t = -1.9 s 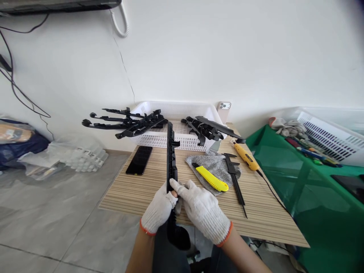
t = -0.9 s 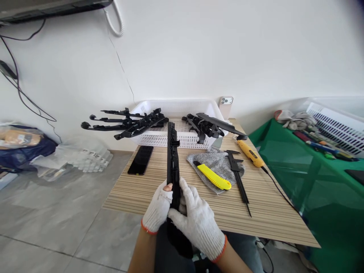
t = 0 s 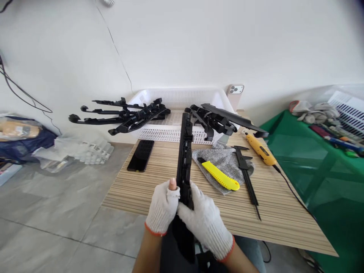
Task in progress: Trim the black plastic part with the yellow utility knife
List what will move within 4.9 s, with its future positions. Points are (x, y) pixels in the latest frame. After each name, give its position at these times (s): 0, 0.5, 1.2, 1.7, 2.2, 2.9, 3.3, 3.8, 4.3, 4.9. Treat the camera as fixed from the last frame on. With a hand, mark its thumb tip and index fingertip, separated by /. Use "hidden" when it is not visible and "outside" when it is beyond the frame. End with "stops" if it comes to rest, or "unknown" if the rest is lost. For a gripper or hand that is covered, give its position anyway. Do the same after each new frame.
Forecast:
left hand: (174, 176)/(172, 198) (177, 178)/(179, 175) (171, 174)/(173, 176) (172, 178)/(176, 178) (174, 176)/(179, 179) (168, 177)/(174, 178) (171, 176)/(178, 179) (170, 178)/(179, 178) (167, 178)/(171, 178) (174, 178)/(178, 178)
right hand: (180, 201)/(182, 182) (181, 198)/(182, 193) (181, 199)/(184, 197) stops

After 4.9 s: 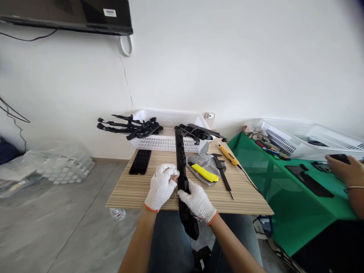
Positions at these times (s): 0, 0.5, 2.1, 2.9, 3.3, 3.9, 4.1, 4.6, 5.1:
long black plastic part: (183, 181) (180, 178) (170, 190) (173, 186) stops
yellow utility knife: (204, 172) (204, 172) (202, 160) (194, 163) (192, 174) (193, 170) (193, 170) (192, 174) (193, 170)
left hand: (174, 176)/(177, 175) (178, 172)/(175, 180) (180, 175)/(170, 167) (185, 178)/(178, 164) (183, 178)/(176, 167) (183, 178)/(179, 171) (183, 179)/(177, 168) stops
right hand: (180, 191)/(181, 190) (179, 188)/(177, 185) (203, 165)/(196, 158) (194, 166)/(195, 173) (194, 178)/(191, 176) (193, 176)/(194, 177) stops

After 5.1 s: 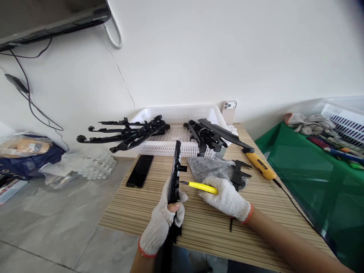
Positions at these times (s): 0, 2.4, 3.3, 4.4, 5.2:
long black plastic part: (173, 205) (172, 204) (169, 204) (166, 226) (169, 225)
yellow utility knife: (200, 187) (198, 187) (206, 183) (210, 188) (205, 182)
right hand: (200, 195)/(203, 197) (198, 191)/(201, 194) (203, 189)/(205, 192) (168, 183)/(168, 181) (198, 171)/(202, 174)

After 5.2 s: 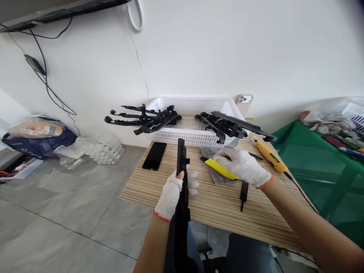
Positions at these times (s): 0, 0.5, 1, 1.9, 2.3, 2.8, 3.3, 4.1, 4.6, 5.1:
yellow utility knife: (219, 168) (217, 166) (212, 172) (211, 169) (210, 169) (210, 173) (212, 175) (210, 182) (208, 185) (207, 184)
black caliper: (246, 182) (246, 182) (239, 197) (234, 182) stops
gray cloth: (223, 164) (223, 164) (215, 169) (220, 163) stops
left hand: (187, 171)/(188, 166) (189, 167)/(186, 165) (196, 188)/(182, 164) (196, 178)/(184, 162) (195, 181)/(184, 164) (195, 181)/(183, 163) (195, 181)/(184, 163) (195, 183)/(183, 162) (193, 186)/(179, 160) (193, 185)/(179, 161)
right hand: (213, 157)/(215, 161) (220, 171)/(219, 163) (214, 176)/(211, 168) (210, 173)/(208, 168) (210, 175)/(206, 168) (210, 177)/(205, 174) (213, 177)/(207, 175) (216, 184)/(212, 179) (215, 188)/(211, 182) (214, 187)/(210, 182)

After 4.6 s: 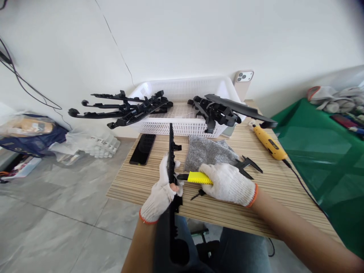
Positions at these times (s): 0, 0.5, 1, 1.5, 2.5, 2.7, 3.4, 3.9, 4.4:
left hand: (180, 183)/(167, 154) (180, 182)/(167, 155) (183, 178)/(168, 156) (182, 178)/(167, 156) (183, 175)/(168, 155) (183, 175)/(168, 155) (183, 176)/(168, 155) (184, 176)/(168, 155) (187, 175)/(166, 156)
right hand: (205, 182)/(202, 175) (205, 181)/(202, 175) (200, 179)/(203, 176) (202, 180)/(203, 177) (200, 179)/(203, 176) (199, 179)/(203, 176) (199, 179)/(203, 177) (199, 179)/(204, 178) (199, 176)/(204, 175)

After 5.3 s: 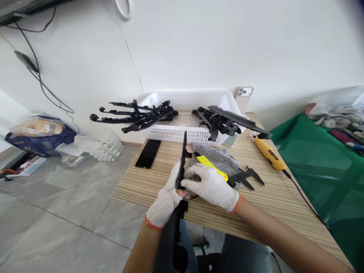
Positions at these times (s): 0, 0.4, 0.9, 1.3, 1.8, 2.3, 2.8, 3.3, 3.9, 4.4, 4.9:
left hand: (188, 188)/(178, 162) (191, 190)/(181, 164) (190, 190)/(185, 168) (189, 188)/(184, 171) (192, 190)/(185, 167) (188, 187)/(180, 164) (189, 187)/(181, 162) (186, 185)/(177, 163) stops
right hand: (186, 182)/(187, 182) (186, 181)/(194, 188) (188, 178)/(196, 186) (190, 177)/(193, 186) (188, 180)/(195, 188) (194, 172)/(195, 180) (186, 178)/(192, 190) (192, 171)/(193, 178) (201, 170)/(198, 178) (202, 177)/(209, 186) (204, 170)/(214, 180)

